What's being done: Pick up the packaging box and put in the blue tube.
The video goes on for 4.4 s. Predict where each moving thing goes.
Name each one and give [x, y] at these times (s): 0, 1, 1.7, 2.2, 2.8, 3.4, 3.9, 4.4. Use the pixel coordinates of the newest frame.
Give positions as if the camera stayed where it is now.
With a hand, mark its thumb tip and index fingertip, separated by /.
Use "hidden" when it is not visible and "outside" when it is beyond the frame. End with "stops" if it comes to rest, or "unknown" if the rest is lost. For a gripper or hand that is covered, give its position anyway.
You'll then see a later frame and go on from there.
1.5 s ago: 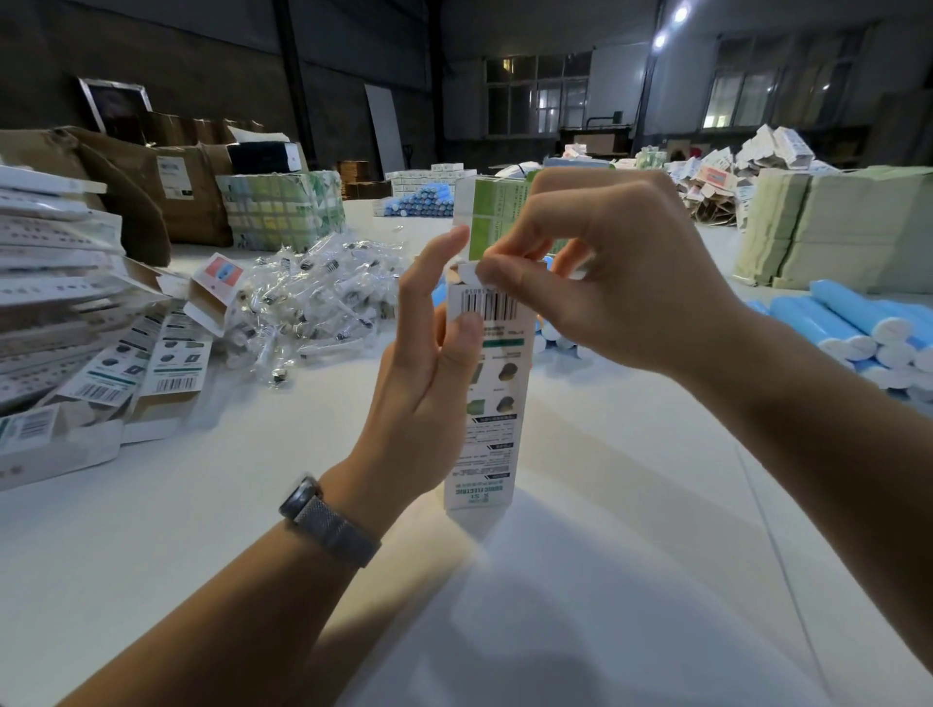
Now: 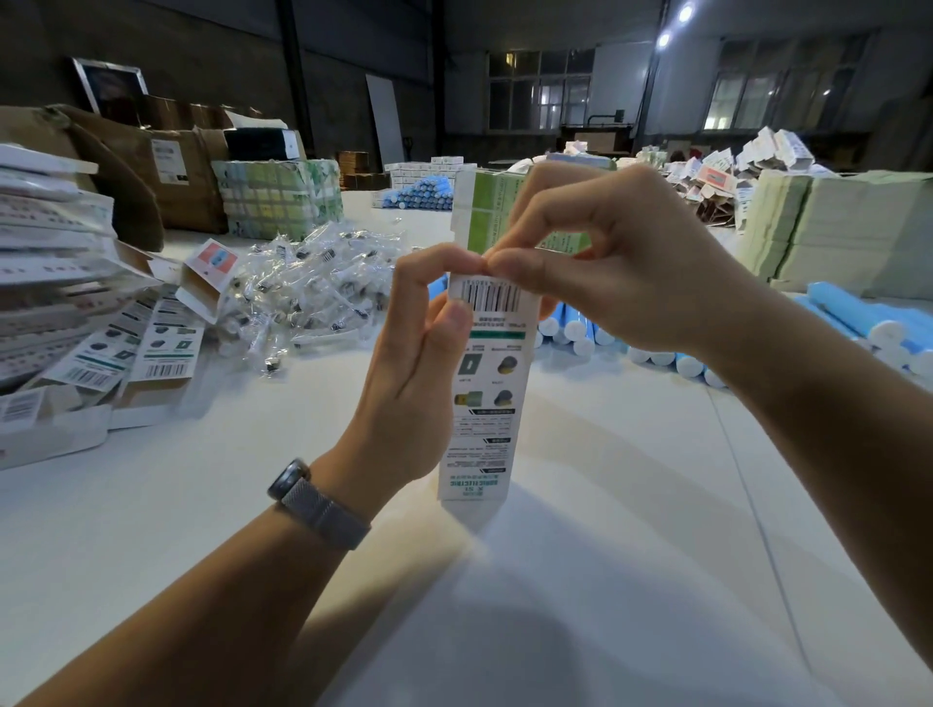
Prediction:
white and pink toothbrush box: [484, 386] [477, 386] [511, 378] outside outside hidden hidden hidden
white and pink toothbrush box: [168, 347] [168, 347] [168, 347] [168, 347] [168, 347] [168, 347] [156, 330] [268, 303]
left hand: [451, 295]/[474, 274] [443, 292]/[455, 274] [477, 282]/[517, 237] unknown
right hand: [494, 263]/[486, 269] [479, 276]/[486, 260] [460, 334]/[504, 228] unknown

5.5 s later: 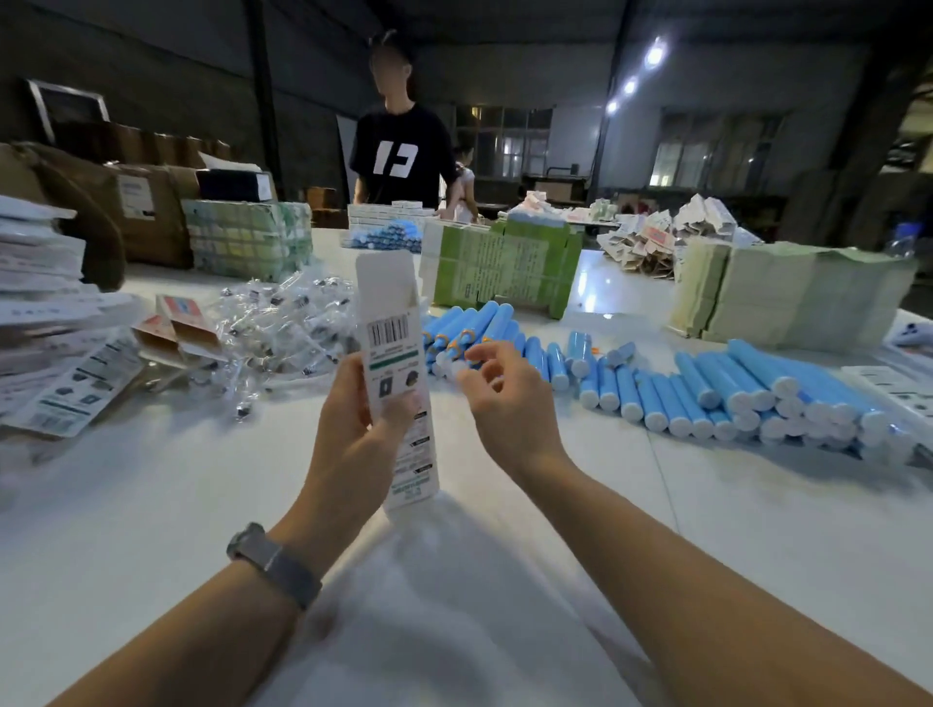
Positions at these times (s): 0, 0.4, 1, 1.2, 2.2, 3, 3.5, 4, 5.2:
white and pink toothbrush box: [399, 401] [407, 392] [424, 412] [441, 417] [469, 433] [424, 397] [254, 335] [274, 334] [441, 447]
blue tube toothbrush handle: [557, 367] [552, 355] [531, 254] [522, 219] [471, 271] hidden hidden hidden hidden
left hand: [420, 392]/[405, 371] [431, 394]/[400, 377] [440, 401]/[408, 380] [449, 405]/[428, 381] [464, 415]/[443, 379] [415, 402]/[402, 367] [282, 357]/[246, 332] [317, 364]/[286, 339] [438, 411]/[417, 365]
right hand: [464, 366]/[463, 359] [518, 366]/[522, 365] [487, 272]/[512, 245] [473, 238]/[484, 223] [442, 284]/[466, 242] [413, 318]/[439, 278] [319, 384]/[319, 356] [325, 348]/[324, 350] [415, 331]/[416, 361]

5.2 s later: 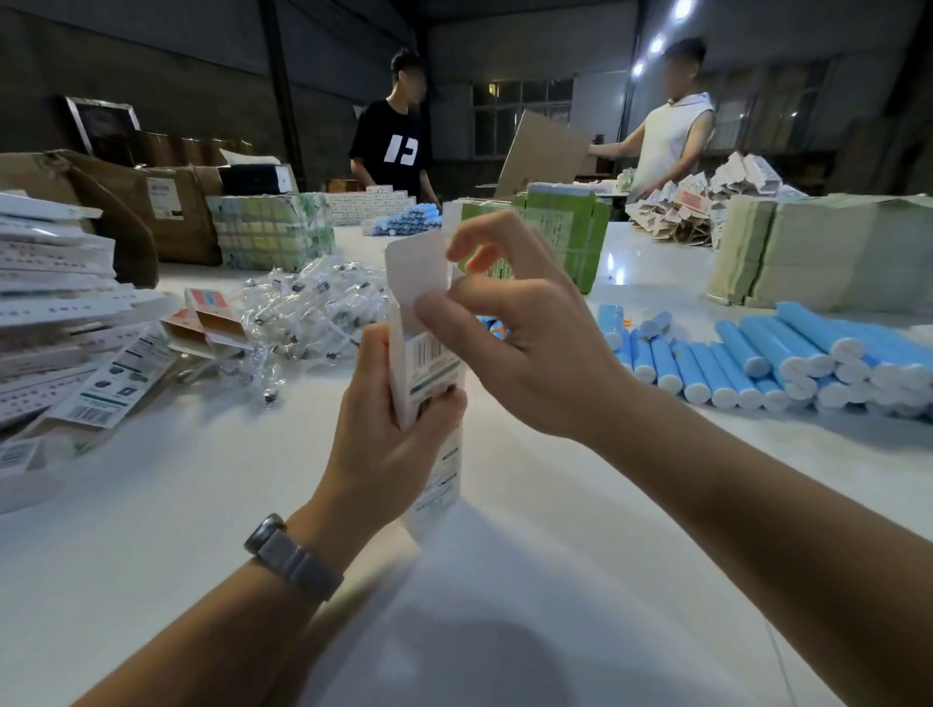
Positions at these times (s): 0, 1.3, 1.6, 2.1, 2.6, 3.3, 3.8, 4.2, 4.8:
white and pink toothbrush box: [430, 401] [473, 404] [473, 406] [476, 408] [477, 414] [485, 409] [487, 409] [481, 405] [473, 411]
left hand: [456, 386]/[432, 338] [454, 302]/[477, 306] [446, 311]/[478, 302] [451, 314]/[422, 273] [458, 317]/[469, 300] [477, 344]/[468, 282] [532, 422]/[470, 277] [531, 414]/[451, 261] [519, 401]/[459, 298]
right hand: [426, 300]/[430, 334] [486, 305]/[476, 303] [482, 315]/[524, 275] [485, 311]/[494, 301] [490, 308]/[485, 305] [486, 309]/[479, 286] [497, 288]/[497, 308] [487, 287]/[475, 300] [479, 319]/[458, 289]

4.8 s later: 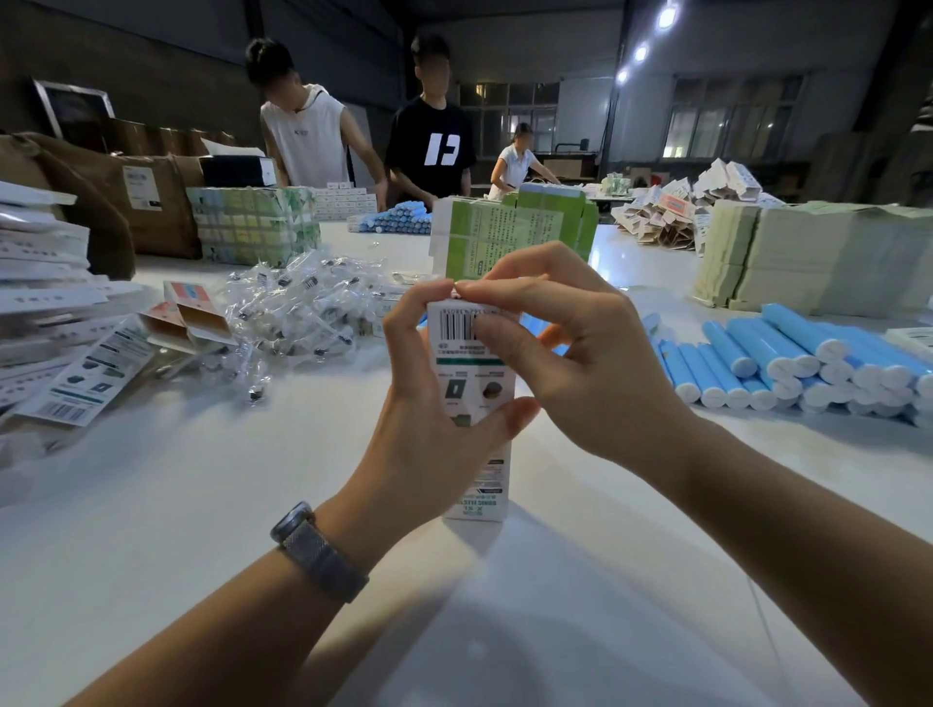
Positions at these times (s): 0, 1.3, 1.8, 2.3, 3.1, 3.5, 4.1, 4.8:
white and pink toothbrush box: [474, 408] hidden hidden outside hidden hidden hidden hidden
white and pink toothbrush box: [88, 376] [88, 376] [88, 376] [88, 376] [88, 376] [114, 371] [235, 302] [434, 363]

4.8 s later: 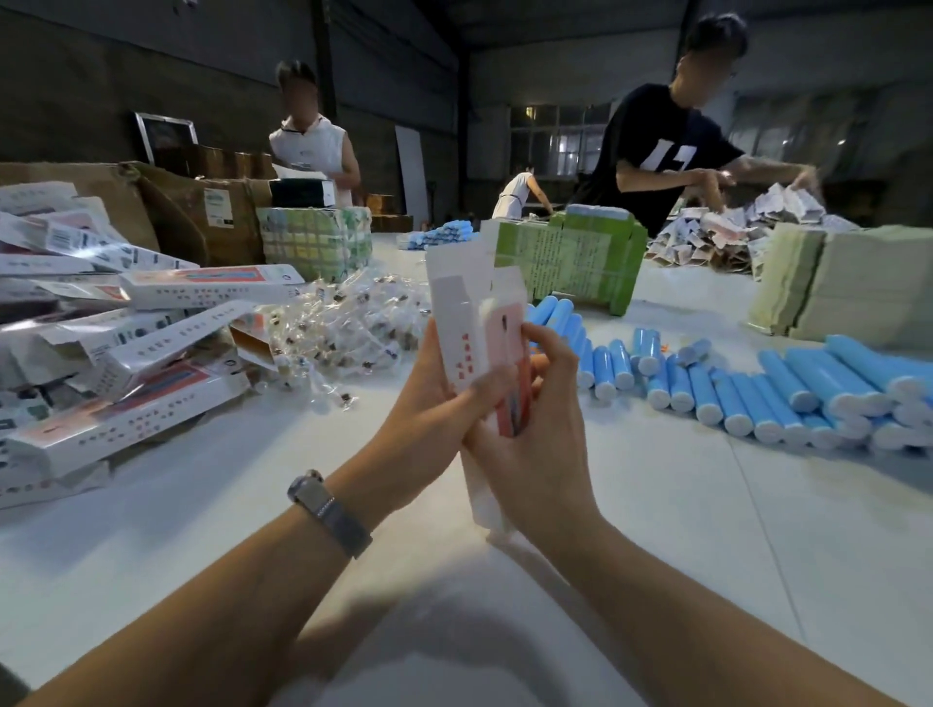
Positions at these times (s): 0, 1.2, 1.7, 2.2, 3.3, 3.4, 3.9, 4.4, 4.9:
white and pink toothbrush box: [488, 386] [463, 406] [468, 414] [484, 411] [487, 417] [488, 415] [373, 311] [337, 316] [408, 327]
blue tube toothbrush handle: hidden [564, 326] [618, 256] hidden [520, 297] hidden hidden hidden hidden
left hand: [508, 368]/[497, 311] [492, 376]/[475, 335] [503, 378]/[484, 328] [522, 400]/[509, 342] [511, 386]/[501, 323] [515, 385]/[501, 323] [396, 322]/[364, 293] [348, 330]/[317, 296] [423, 350]/[400, 307]
right hand: [456, 413]/[517, 331] [565, 331]/[560, 316] [659, 184]/[668, 195] unknown

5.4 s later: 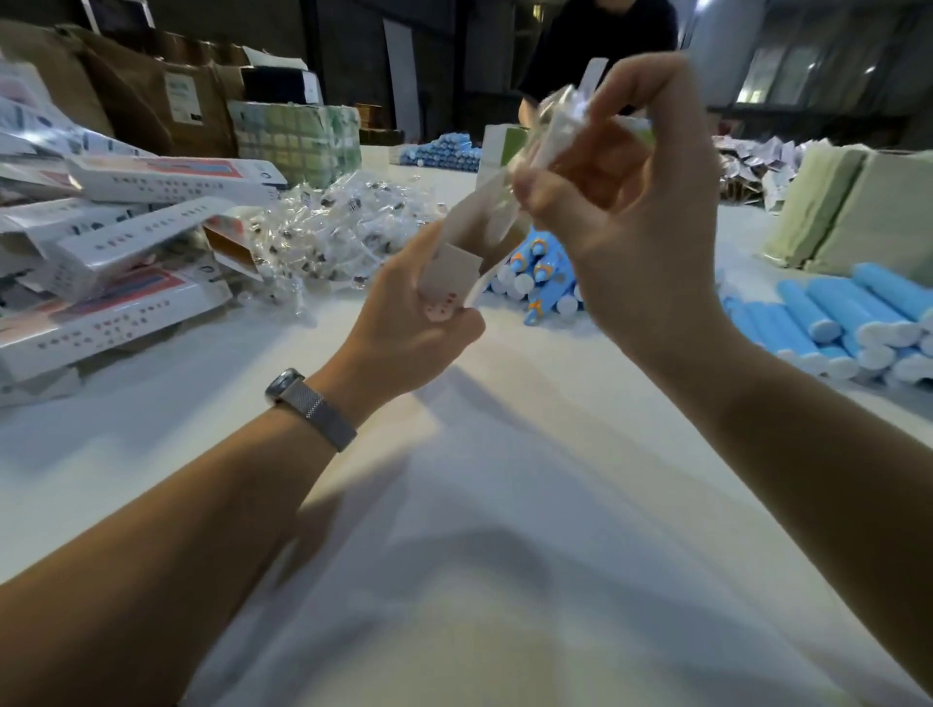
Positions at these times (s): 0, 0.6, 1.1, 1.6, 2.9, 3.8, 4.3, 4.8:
white and pink toothbrush box: [456, 265] [457, 268] [469, 305] [474, 323] [493, 336] [500, 338] [509, 332] [493, 333]
left hand: [470, 305]/[489, 270] [477, 305]/[472, 275] [521, 229]/[442, 170] [454, 204]/[427, 181] [464, 214]/[477, 190] [520, 240]/[488, 179] [517, 243]/[491, 170] [486, 232]/[480, 195]
right hand: [522, 178]/[594, 125] [497, 229]/[487, 246] [497, 205]/[529, 134] [490, 216]/[492, 186] [502, 215]/[500, 204] [514, 203]/[505, 186] [527, 185]/[525, 183] [511, 200]/[500, 165]

